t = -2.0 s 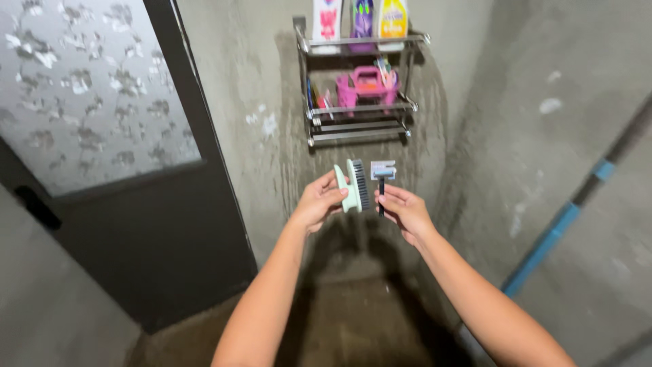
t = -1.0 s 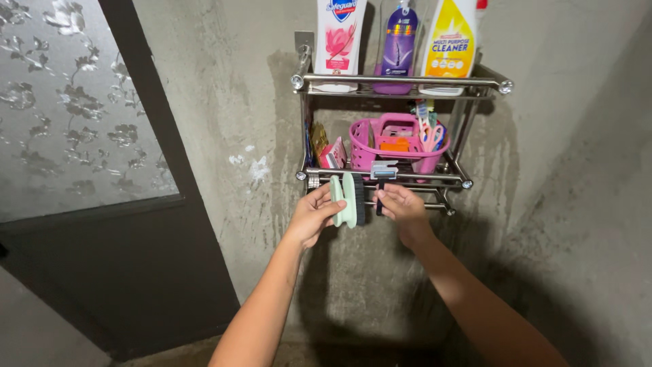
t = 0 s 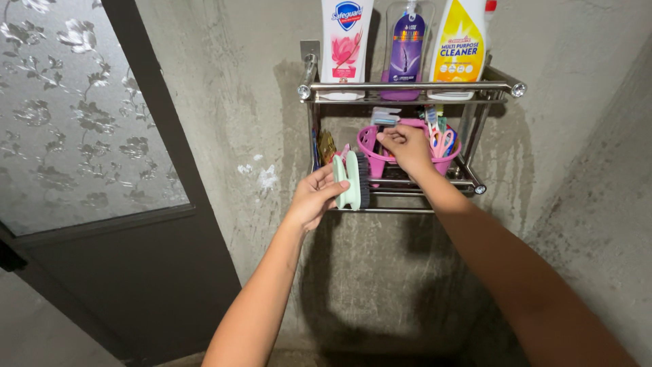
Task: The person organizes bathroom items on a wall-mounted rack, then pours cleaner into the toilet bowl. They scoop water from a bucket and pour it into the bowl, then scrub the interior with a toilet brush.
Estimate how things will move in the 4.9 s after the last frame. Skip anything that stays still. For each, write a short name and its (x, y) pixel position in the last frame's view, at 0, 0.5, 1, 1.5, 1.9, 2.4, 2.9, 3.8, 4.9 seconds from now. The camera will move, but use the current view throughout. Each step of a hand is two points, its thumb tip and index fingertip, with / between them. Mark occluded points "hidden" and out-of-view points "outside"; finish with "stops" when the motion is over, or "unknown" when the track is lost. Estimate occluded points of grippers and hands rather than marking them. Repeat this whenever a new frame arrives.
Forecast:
mint green scrub brush: (351, 180) (349, 176) (346, 174) (352, 209) (350, 218) (346, 200) (343, 201) (338, 198) hidden
black-handled razor: (384, 124) (375, 144) (378, 148) (378, 150) (378, 150) (378, 150) (378, 150) (378, 150) hidden
left hand: (345, 185)/(345, 163) (343, 179)/(340, 161) (341, 177)/(338, 159) (353, 213)/(348, 195) (351, 222)/(343, 206) (349, 212)/(337, 200) (343, 213)/(335, 202) (318, 234)/(307, 212) outside
right hand: (379, 137)/(382, 134) (378, 155)/(386, 145) (382, 161)/(384, 137) (362, 219)/(373, 205) (360, 229)/(352, 228) (356, 202)/(351, 207) (351, 202)/(351, 206) (339, 243)/(343, 214) outside

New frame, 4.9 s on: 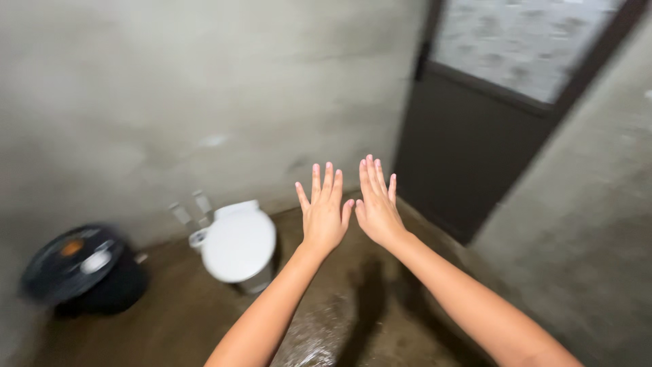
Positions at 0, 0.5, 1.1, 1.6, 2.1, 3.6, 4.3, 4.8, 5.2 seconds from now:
orange deodorizer packet: (71, 247) (71, 247) (71, 247) hidden hidden (76, 249) (61, 236) (19, 197) (2, 193)
white round air freshener holder with hook: (96, 262) (96, 262) (96, 262) (96, 262) (96, 262) (98, 260) (65, 248) (22, 214) (15, 217)
left hand: (351, 203)/(338, 172) (166, 234)/(139, 211) outside outside outside (74, 253)/(70, 249) (54, 234)/(61, 233) (9, 201)/(14, 200) outside/(4, 187)
right hand: (360, 202)/(365, 162) (182, 229)/(167, 189) (27, 221)/outside outside outside (82, 268)/(108, 246) (63, 239)/(71, 234) (6, 206)/(31, 200) outside/(32, 200)

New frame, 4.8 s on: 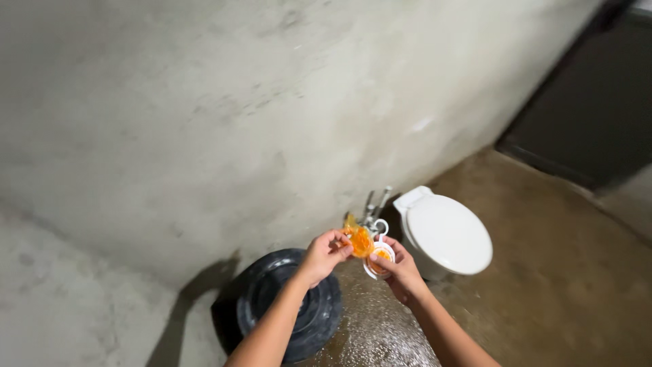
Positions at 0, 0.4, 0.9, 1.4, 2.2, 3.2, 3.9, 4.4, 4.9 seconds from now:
orange deodorizer packet: (359, 241) (471, 243) outside outside outside outside outside outside outside
white round air freshener holder with hook: (380, 259) (466, 265) outside outside outside outside outside outside outside
left hand: (350, 248)/(348, 245) (455, 243)/(452, 233) outside outside outside outside outside outside outside
right hand: (375, 256)/(376, 240) (467, 257)/(471, 239) outside outside outside outside outside outside outside

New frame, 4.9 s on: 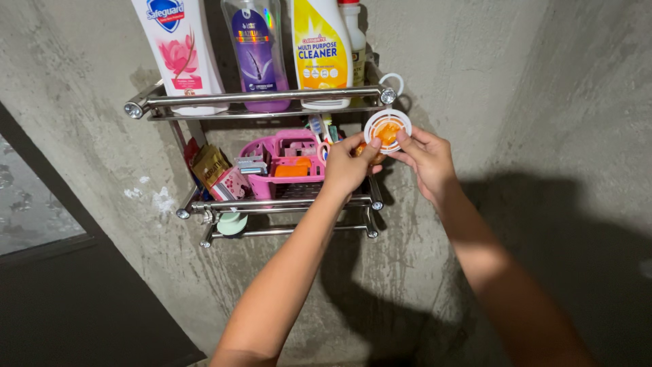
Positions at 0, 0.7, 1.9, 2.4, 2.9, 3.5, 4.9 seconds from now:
orange deodorizer packet: (367, 152) (354, 162) (365, 209) (340, 216) (302, 209) (297, 194) (276, 195)
white round air freshener holder with hook: (387, 131) (379, 136) (372, 139) stops
left hand: (378, 140)/(380, 136) (363, 152)/(362, 145) (337, 218)/(338, 217) (329, 225)/(336, 225) (287, 212)/(295, 214) (287, 203)/(284, 199) (268, 240)/(270, 228)
right hand: (402, 134)/(392, 124) (397, 142)/(386, 136) (376, 214)/(374, 202) (351, 225)/(353, 217) (309, 233)/(317, 212) (297, 213)/(299, 202) (277, 241)/(278, 216)

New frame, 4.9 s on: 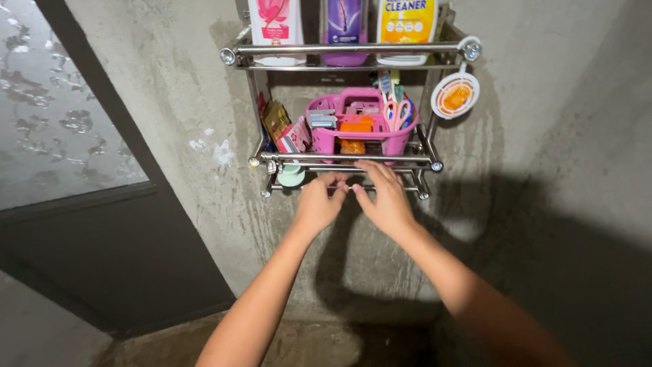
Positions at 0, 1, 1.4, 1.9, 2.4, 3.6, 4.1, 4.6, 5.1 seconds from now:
white and yellow cleaner bottle: (406, 20) (406, 20) (406, 20) (406, 20) (406, 20) outside outside (120, 97) outside
left hand: (343, 188)/(343, 177) (334, 354)/(316, 305) outside outside/(265, 303) (379, 104)/(376, 12) outside outside (56, 186)/(24, 132) outside
right hand: (357, 188)/(359, 164) (333, 359)/(335, 321) outside (282, 365)/(283, 318) (404, 84)/(402, 11) outside outside outside unknown

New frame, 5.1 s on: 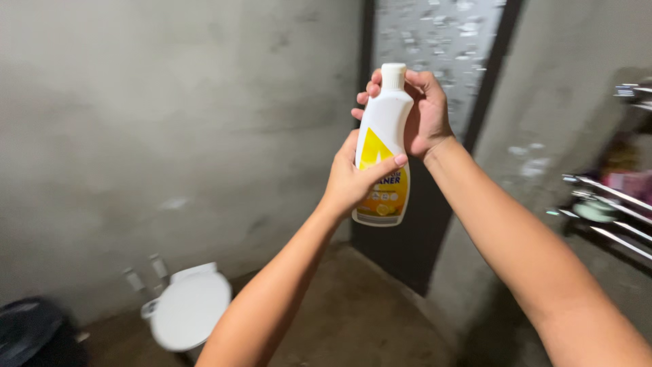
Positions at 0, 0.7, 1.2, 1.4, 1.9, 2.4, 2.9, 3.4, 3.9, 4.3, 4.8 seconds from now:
white and yellow cleaner bottle: (383, 149) (205, 192) (165, 211) (137, 197) (133, 178) (154, 205) (165, 240) (185, 273) (191, 284) (195, 287) (199, 266)
white toilet lid: (191, 310) (191, 310) (191, 310) (191, 310) (191, 310) (191, 310) (191, 310) (191, 310) (191, 310) (175, 313) (157, 296)
left hand: (400, 156)/(384, 138) (208, 196)/(196, 182) (160, 209)/(153, 199) (127, 195)/(120, 183) (100, 168)/(108, 159) (103, 209)/(128, 204) (141, 251)/(156, 248) (169, 287)/(178, 284) (184, 333)/(189, 333) (174, 339)/(172, 350) (157, 308)/(163, 308)
right hand: (409, 72)/(379, 79) (197, 123)/(173, 134) (124, 128)/(122, 147) (127, 134)/(96, 156) (120, 211)/(129, 192) (137, 229)/(142, 218) (153, 257)/(158, 248) (173, 289)/(178, 279) (179, 303)/(183, 294) (183, 305)/(187, 296) (185, 286)/(189, 278)

